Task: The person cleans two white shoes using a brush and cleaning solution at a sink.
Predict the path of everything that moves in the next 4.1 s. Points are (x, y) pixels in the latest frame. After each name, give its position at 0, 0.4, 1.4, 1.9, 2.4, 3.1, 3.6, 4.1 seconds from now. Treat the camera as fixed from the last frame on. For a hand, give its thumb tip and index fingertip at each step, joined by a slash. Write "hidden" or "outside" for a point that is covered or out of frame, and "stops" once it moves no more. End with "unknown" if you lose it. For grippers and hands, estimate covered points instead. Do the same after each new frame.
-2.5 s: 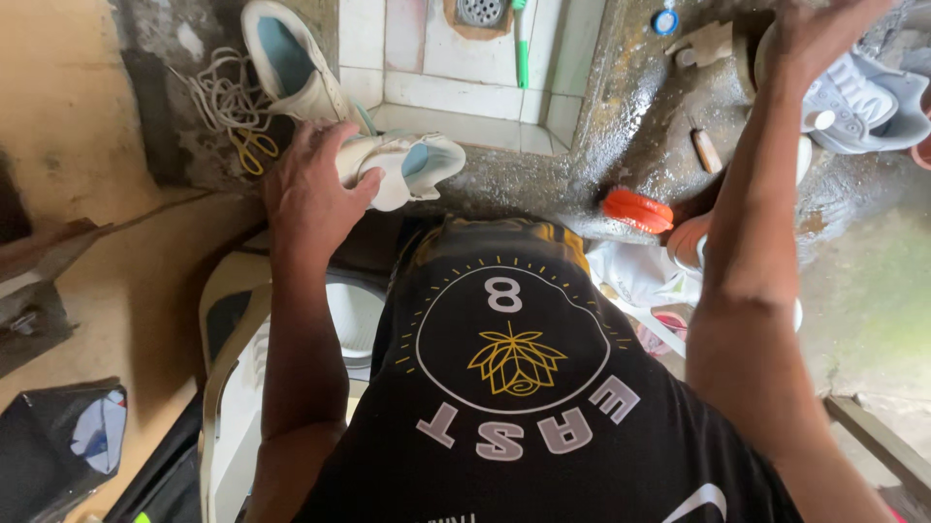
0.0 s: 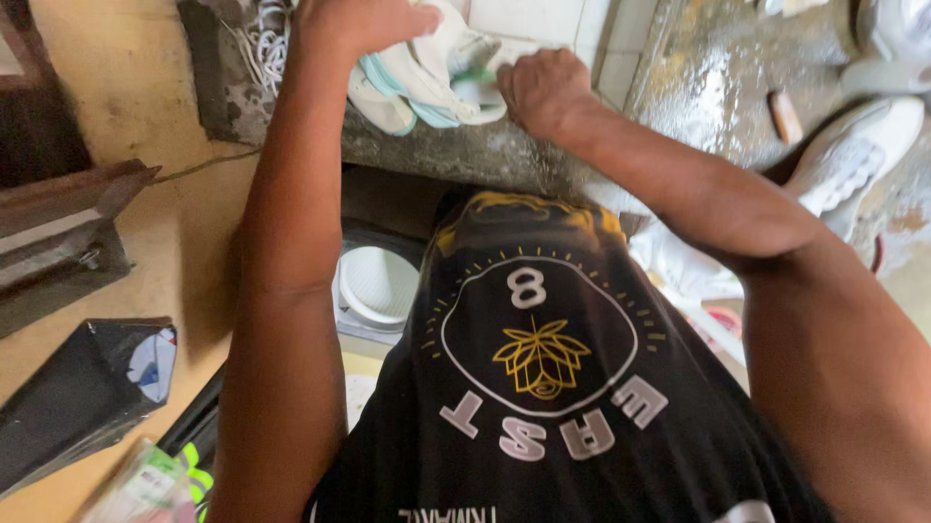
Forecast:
white sneaker with teal insole: (429, 70) (427, 75) (436, 104) (447, 122) (445, 122) (455, 134) (466, 143) (463, 139)
green and white long-handled brush: (483, 74) (473, 58) (475, 97) hidden hidden (473, 180) (493, 164) (501, 154)
left hand: (427, 23)/(398, 12) (432, 25)/outside (445, 67)/(421, 32) (434, 107)/(406, 76) (427, 119)/(399, 89) (436, 155)/(418, 124) (451, 164)/(432, 133) (449, 150)/(429, 119)
right hand: (508, 106)/(514, 81) (510, 76)/(513, 53) (493, 106)/(514, 93) unknown

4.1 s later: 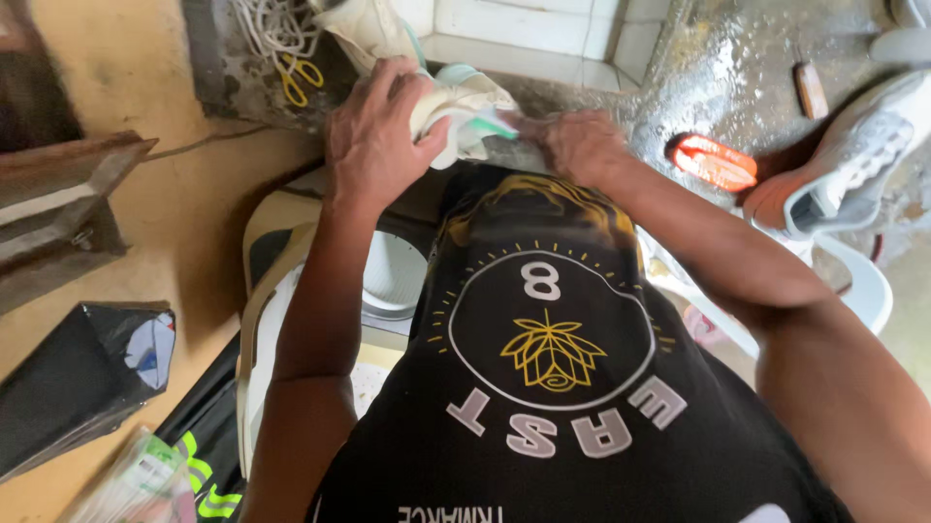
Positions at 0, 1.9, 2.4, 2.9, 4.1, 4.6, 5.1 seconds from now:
white sneaker with teal insole: (458, 110) hidden (446, 69) (488, 109) (429, 99) stops
green and white long-handled brush: (498, 126) (495, 52) (509, 89) (533, 112) (522, 79) (534, 40) outside
right hand: (555, 150)/(507, 113) (549, 97)/(485, 69) (575, 126)/(510, 85) (565, 146)/(547, 128) (569, 132)/(522, 86) unknown

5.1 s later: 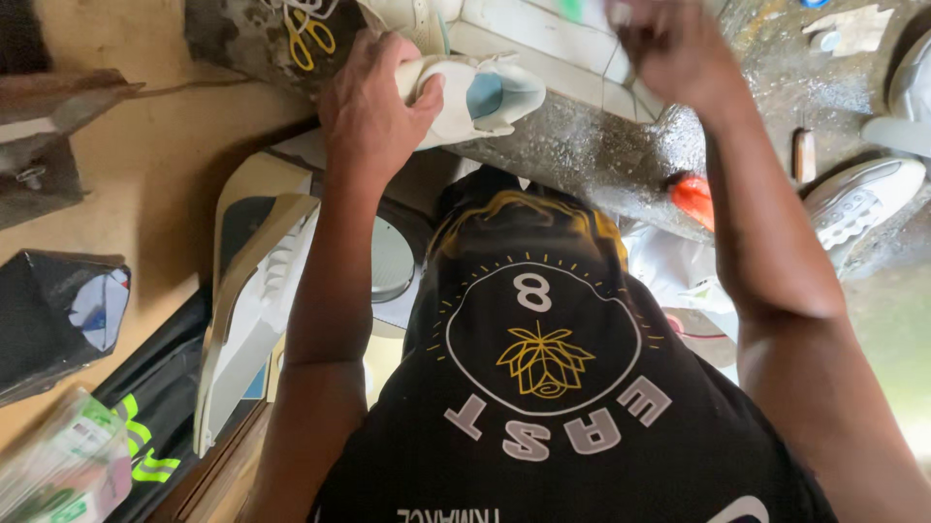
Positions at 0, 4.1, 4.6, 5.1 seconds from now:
white sneaker with teal insole: (465, 99) (561, 94) (582, 78) (608, 65)
green and white long-handled brush: (596, 12) (641, 154) stops
left hand: (440, 79)/(409, 56) (557, 103)/(564, 109) (585, 102)/(588, 104) (581, 76)/(582, 68)
right hand: (621, 70)/(599, 56) (843, 9)/(834, 20) unknown

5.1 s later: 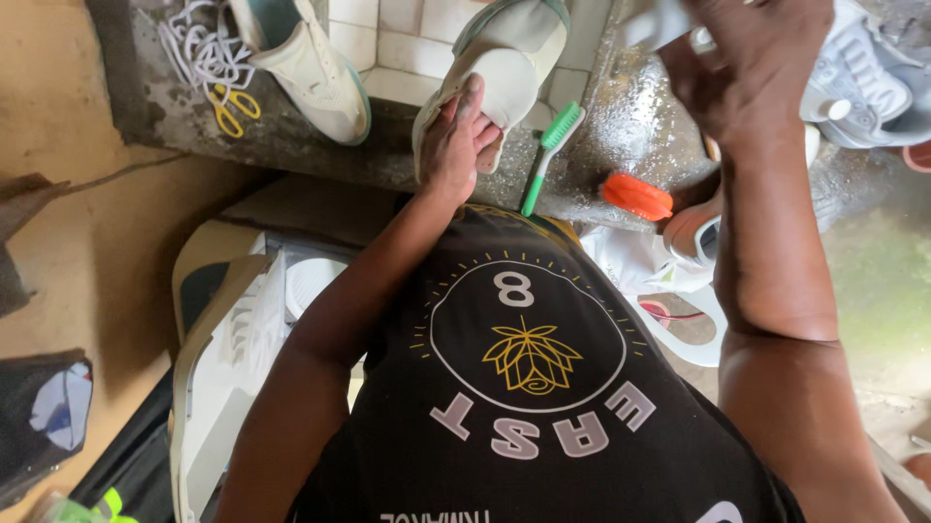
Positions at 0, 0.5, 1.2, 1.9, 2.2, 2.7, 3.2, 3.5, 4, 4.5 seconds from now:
white sneaker with teal insole: (495, 76) (500, 66) (496, 70) (493, 75) (467, 92) (443, 104) (422, 107) (418, 96) (457, 90) (451, 101)
white squeeze bottle: (662, 23) (594, 44) (569, 41) (571, 74) (534, 76) (539, 61) (493, 32) (490, 41) (493, 125) (481, 152)
left hand: (467, 87)/(477, 82) (457, 73)/(476, 74) (456, 74)/(476, 72) (482, 106)/(487, 87) (467, 130)/(462, 119) (441, 118)/(450, 113) (443, 103)/(410, 13) (397, 45)/(388, 11) (375, 39)/(385, 8) (378, 45)/(388, 18)
right hand: (686, 36)/outside (618, 64)/outside (622, 73)/(596, 4) (590, 100)/(551, 62) (551, 92)/(514, 42) (502, 66)/(526, 56) (458, 52)/(484, 25) (475, 71)/(509, 11) (554, 180)/(533, 105) (540, 219)/(507, 139)

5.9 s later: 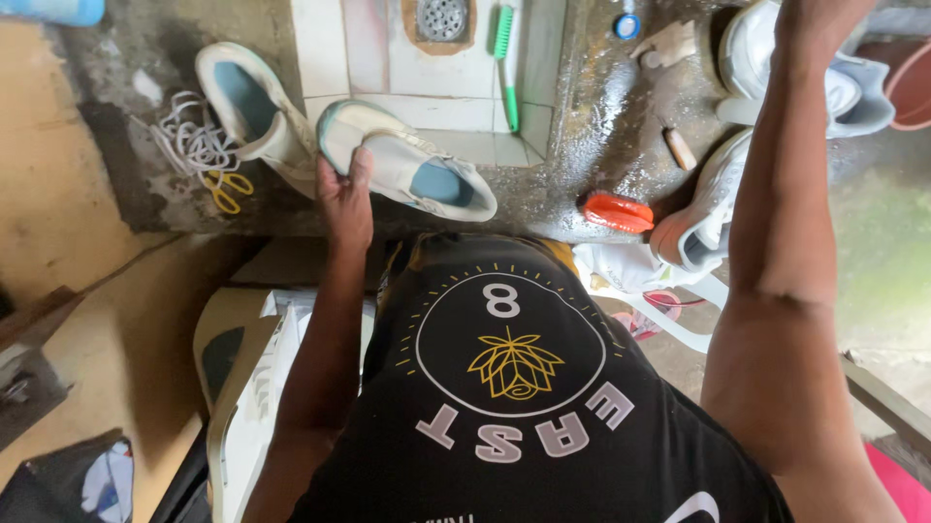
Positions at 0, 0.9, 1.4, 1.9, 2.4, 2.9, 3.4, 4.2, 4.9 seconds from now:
white sneaker with teal insole: (407, 160) (424, 180) (418, 184) (449, 171) (437, 183) (417, 163) (405, 153) (422, 155) (420, 158)
green and white long-handled brush: (506, 65) (509, 66) (486, 99) (457, 139) (421, 191) (406, 171) (402, 166) (412, 171) hidden
left hand: (362, 153)/(348, 132) (385, 170)/(356, 160) (402, 179)/(354, 145) (438, 162)/(421, 159) (426, 198)/(395, 144) (408, 190)/(371, 140) (383, 94)/(384, 71) (372, 115)/(375, 99) (363, 114)/(366, 98)
right hand: outside (509, 82)/(528, 35) unknown

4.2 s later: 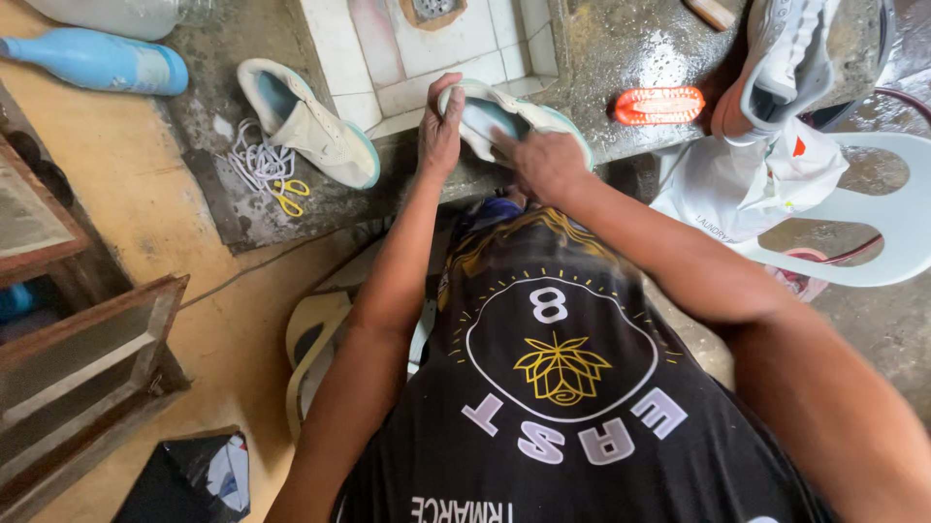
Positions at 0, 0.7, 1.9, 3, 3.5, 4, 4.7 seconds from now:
white sneaker with teal insole: (509, 123) (507, 126) (492, 139) (481, 154) stops
green and white long-handled brush: (502, 135) hidden (482, 141) hidden (467, 116) (468, 152) (478, 155)
left hand: (456, 95)/(457, 81) (448, 94)/(448, 80) (430, 97)/(435, 84) (421, 136)/(411, 122) (418, 126)/(421, 118) (416, 125)/(418, 118) (409, 129)/(409, 123)
right hand: (526, 165)/(501, 121) (501, 167)/(466, 116) (505, 158)/(480, 136) (514, 14)/(510, 23) (529, 114)/(499, 108) (505, 167)/(469, 150) (504, 178)/(479, 155)

